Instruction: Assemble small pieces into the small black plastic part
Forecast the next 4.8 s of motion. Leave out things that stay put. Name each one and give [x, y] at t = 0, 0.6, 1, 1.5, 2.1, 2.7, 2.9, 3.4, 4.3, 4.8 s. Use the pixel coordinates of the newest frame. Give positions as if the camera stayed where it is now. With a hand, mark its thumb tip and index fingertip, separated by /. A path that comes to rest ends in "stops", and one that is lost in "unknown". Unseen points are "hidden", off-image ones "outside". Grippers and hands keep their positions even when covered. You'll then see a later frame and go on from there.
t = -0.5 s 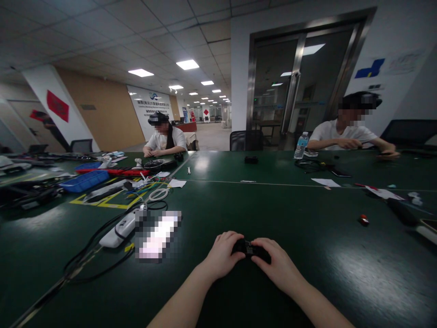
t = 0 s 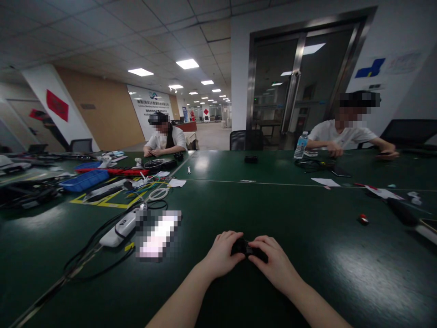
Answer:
small USB receiver: [249, 250] [249, 250] [249, 250] [249, 251] [249, 251] [252, 246] [256, 242] [269, 230] [284, 229] [285, 229]
right hand: [252, 257]/[247, 247] [252, 258]/[248, 248] [252, 257]/[247, 250] [252, 258]/[248, 251] [252, 258]/[247, 251] [255, 252]/[251, 244] [259, 247]/[256, 242] [270, 233]/[268, 225] [287, 224]/[282, 222] [288, 225]/[283, 222]

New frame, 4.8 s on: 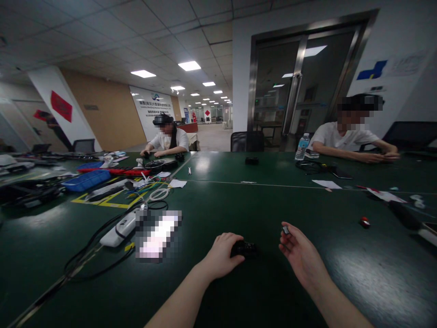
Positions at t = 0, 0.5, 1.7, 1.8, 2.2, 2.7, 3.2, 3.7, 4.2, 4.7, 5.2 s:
black computer mouse: [243, 250] [242, 248] [244, 249] [244, 249] [245, 249] [246, 249] [246, 249] [246, 249] [247, 249] [248, 242] [247, 244]
small USB receiver: [285, 231] [287, 230] [277, 225] [271, 229] [254, 245] [248, 252] [249, 253] [249, 252] [250, 247] stops
left hand: [242, 260]/[244, 240] [244, 253]/[243, 238] [242, 259]/[245, 240] [242, 258]/[245, 240] [242, 258]/[245, 241] [242, 257]/[245, 241] [243, 258]/[246, 241] [243, 258]/[245, 241] [242, 258]/[245, 240] [242, 252]/[240, 223] [242, 253]/[242, 235]
right hand: [288, 227]/[284, 224] [289, 226]/[285, 224] [279, 232]/[278, 222] [272, 236]/[272, 225] [257, 251]/[251, 241] [253, 259]/[245, 250] [253, 260]/[246, 250] [254, 257]/[248, 251] [256, 260]/[251, 241] [257, 253]/[254, 234] [258, 253]/[252, 238]

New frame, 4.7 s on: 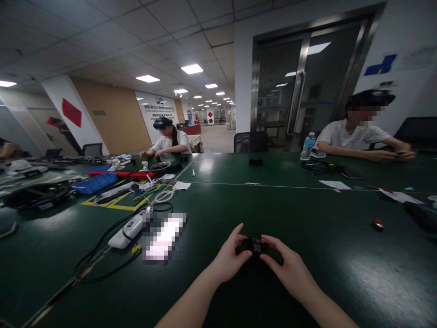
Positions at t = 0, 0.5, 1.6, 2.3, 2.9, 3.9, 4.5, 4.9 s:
small USB receiver: [257, 248] [257, 248] [255, 252] [257, 251] [257, 253] [257, 253] [260, 248] [270, 239]
left hand: [248, 255]/[245, 225] [248, 257]/[248, 238] stops
right hand: [264, 256]/[261, 237] [265, 256]/[258, 241] [259, 258]/[254, 249] [258, 257]/[254, 249] [259, 258]/[254, 249] [259, 260]/[255, 250] [262, 253]/[258, 245] [272, 245]/[270, 236]

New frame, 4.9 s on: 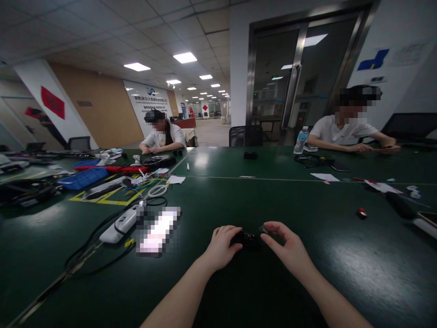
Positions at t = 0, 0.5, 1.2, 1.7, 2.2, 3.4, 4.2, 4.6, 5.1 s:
small USB receiver: [262, 229] [279, 217] [291, 213] [294, 214] [280, 216] [247, 242] stops
right hand: [264, 235]/[262, 226] [283, 219]/[279, 212] [296, 214]/[290, 212] [301, 210]/[291, 211] [282, 219]/[279, 214] [250, 246]/[245, 239] stops

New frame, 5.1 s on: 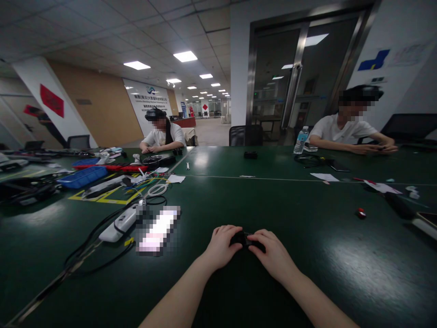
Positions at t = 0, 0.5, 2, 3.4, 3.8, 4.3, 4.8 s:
right hand: [252, 247]/[246, 239] [252, 246]/[246, 237] [255, 248]/[250, 230] [252, 247]/[246, 238] [251, 248]/[247, 240] stops

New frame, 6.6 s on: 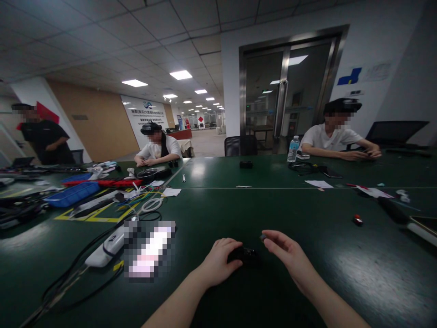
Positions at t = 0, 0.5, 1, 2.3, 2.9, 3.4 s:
small USB receiver: [263, 237] [267, 234] [272, 232] [278, 228] [275, 228] [269, 230]
right hand: [264, 240]/[261, 232] [271, 234]/[267, 229] [275, 230]/[271, 227] [281, 225]/[279, 223] [278, 226]/[276, 222] [271, 232]/[270, 226]

